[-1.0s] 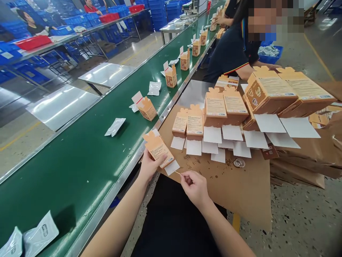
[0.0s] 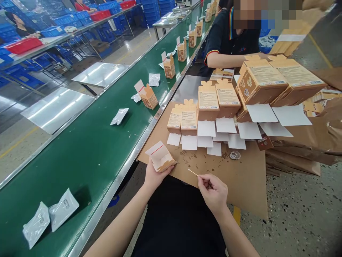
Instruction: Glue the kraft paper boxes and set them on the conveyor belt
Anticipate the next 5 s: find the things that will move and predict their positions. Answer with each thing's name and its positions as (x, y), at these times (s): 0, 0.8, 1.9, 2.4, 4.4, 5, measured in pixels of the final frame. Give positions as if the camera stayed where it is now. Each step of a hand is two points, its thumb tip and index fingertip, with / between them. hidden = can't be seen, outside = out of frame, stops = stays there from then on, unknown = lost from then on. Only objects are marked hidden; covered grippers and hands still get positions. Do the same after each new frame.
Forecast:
wooden glue swab: (193, 173) (197, 176) (247, 164) (234, 160) (196, 178) (213, 173)
kraft paper box: (162, 158) (112, 143) (158, 76) stops
kraft paper box: (189, 119) (189, 119) (178, 116) (163, 148) (112, 150) (117, 133)
left hand: (172, 165)/(161, 155) (132, 145)/(115, 142) (174, 116)/(175, 116) (163, 149)/(163, 145) (129, 151)/(108, 152) (152, 128)/(150, 128)
right hand: (200, 176)/(197, 182) (203, 180)/(201, 184) (252, 168)/(248, 172) (235, 165)/(234, 167) (203, 182)/(201, 188) (219, 178)/(218, 181)

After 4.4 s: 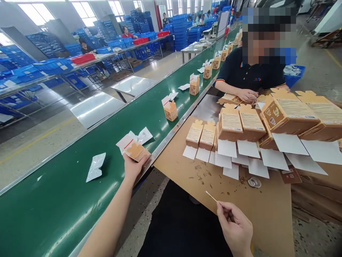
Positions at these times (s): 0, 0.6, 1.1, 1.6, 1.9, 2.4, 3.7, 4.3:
wooden glue swab: (212, 197) (230, 196) (264, 188) (233, 187) (200, 187) (212, 192) (223, 196) (240, 196)
kraft paper box: (137, 152) (189, 98) stops
kraft paper box: (194, 133) (194, 133) (180, 139) (183, 160) (184, 161) (188, 171) (139, 141) (170, 113)
left hand: (148, 155)/(131, 153) (173, 139)/(171, 138) (183, 143)/(181, 141) (189, 168)/(182, 158) (190, 170)/(182, 160) (196, 184)/(185, 167) (144, 151)/(127, 143) (197, 127)/(191, 127)
right hand: (219, 203)/(216, 210) (237, 203)/(235, 207) (270, 193)/(265, 197) (240, 193)/(236, 195) (204, 189)/(200, 196) (219, 198)/(215, 203) (231, 204)/(229, 209) (251, 207)/(246, 209)

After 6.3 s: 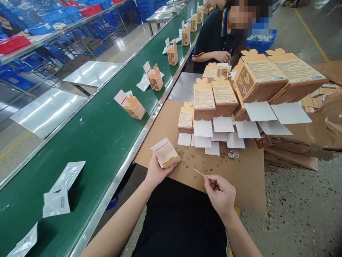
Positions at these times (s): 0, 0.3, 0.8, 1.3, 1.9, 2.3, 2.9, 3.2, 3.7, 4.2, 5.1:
wooden glue swab: (200, 173) (198, 174) (197, 176) (193, 175) (224, 177) (242, 161) (206, 166) (184, 167) (196, 169) (199, 177) (199, 173)
kraft paper box: (167, 155) (167, 155) (97, 149) (108, 143) (133, 101) stops
kraft paper box: (185, 119) (185, 119) (185, 119) (185, 119) (185, 119) (178, 120) (167, 144) (170, 145) (174, 151) (174, 155) (108, 141)
left hand: (175, 164)/(165, 151) (176, 165)/(168, 151) (120, 147)/(105, 144) (127, 148)/(110, 141) (150, 128)/(149, 125) (178, 120)/(177, 123) (174, 154)/(165, 142) (177, 157)/(166, 144) (180, 163)/(167, 150) (179, 164)/(167, 152) (127, 148)/(111, 143)
right hand: (206, 177)/(204, 182) (205, 178)/(202, 183) (204, 181)/(203, 185) (198, 179)/(199, 183) (233, 185)/(231, 188) (247, 164)/(244, 168) (213, 171)/(209, 173) (187, 168)/(184, 174) (203, 173)/(199, 177) (207, 182)/(204, 186) (205, 179)/(205, 183)

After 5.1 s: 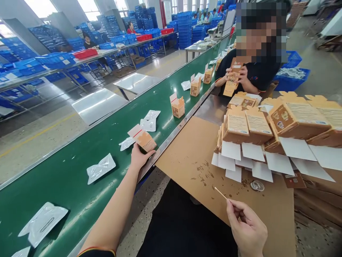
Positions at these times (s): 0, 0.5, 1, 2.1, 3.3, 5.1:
wooden glue swab: (221, 193) (254, 207) (278, 214) (201, 188) (213, 203) (272, 207)
kraft paper box: (145, 140) (213, 91) stops
kraft paper box: (236, 126) (236, 126) hidden (192, 159) (195, 175) (177, 117)
left hand: (152, 150)/(140, 142) (204, 122)/(201, 126) unknown
right hand: (228, 201)/(226, 206) (265, 222)/(257, 221) (292, 227)/(278, 226) (208, 192)/(204, 198) (222, 206)/(217, 213) (285, 221)/(276, 220)

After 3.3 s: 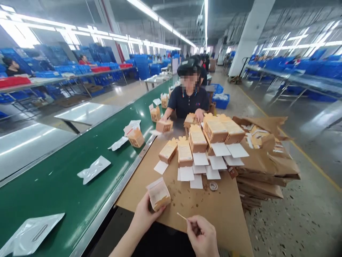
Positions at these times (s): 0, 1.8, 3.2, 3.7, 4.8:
wooden glue swab: (182, 217) (221, 197) (176, 203) (182, 214) (188, 206)
kraft paper box: (159, 195) (149, 123) stops
kraft paper box: hidden (154, 142) (158, 182) (158, 191) (130, 142)
left hand: (163, 201)/(160, 189) (154, 146)/(148, 147) (165, 199)/(158, 183) (163, 204)/(157, 186) (149, 147)/(147, 147)
right hand: (189, 216)/(187, 226) (228, 205)/(226, 207) (182, 205)/(180, 214) (187, 216)/(187, 225) (194, 211)/(194, 217)

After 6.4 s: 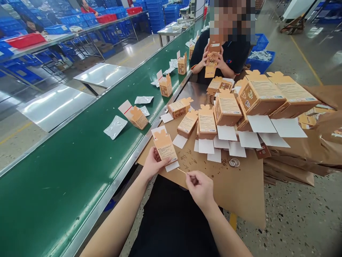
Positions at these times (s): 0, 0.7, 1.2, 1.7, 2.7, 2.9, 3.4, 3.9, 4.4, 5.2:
wooden glue swab: (182, 171) (191, 175) (191, 178) (194, 180) (222, 186) (248, 182) (238, 166) (182, 174) (192, 175) (197, 181)
kraft paper box: (165, 147) (165, 157) (168, 158) (111, 149) (119, 128) stops
kraft paper box: hidden hidden hidden hidden hidden (169, 97) (159, 152) (168, 150) (171, 159) (152, 149)
left hand: (172, 159)/(163, 147) (173, 168)/(164, 152) (174, 169)/(168, 154) (123, 153)/(106, 150) unknown
right hand: (189, 174)/(186, 181) (197, 178)/(194, 183) (198, 181)/(195, 188) (199, 184)/(198, 188) (231, 197)/(228, 199) (256, 191)/(251, 192) (241, 166)/(241, 173) (185, 175)/(183, 182) (199, 179)/(196, 184) (204, 186)/(201, 191)

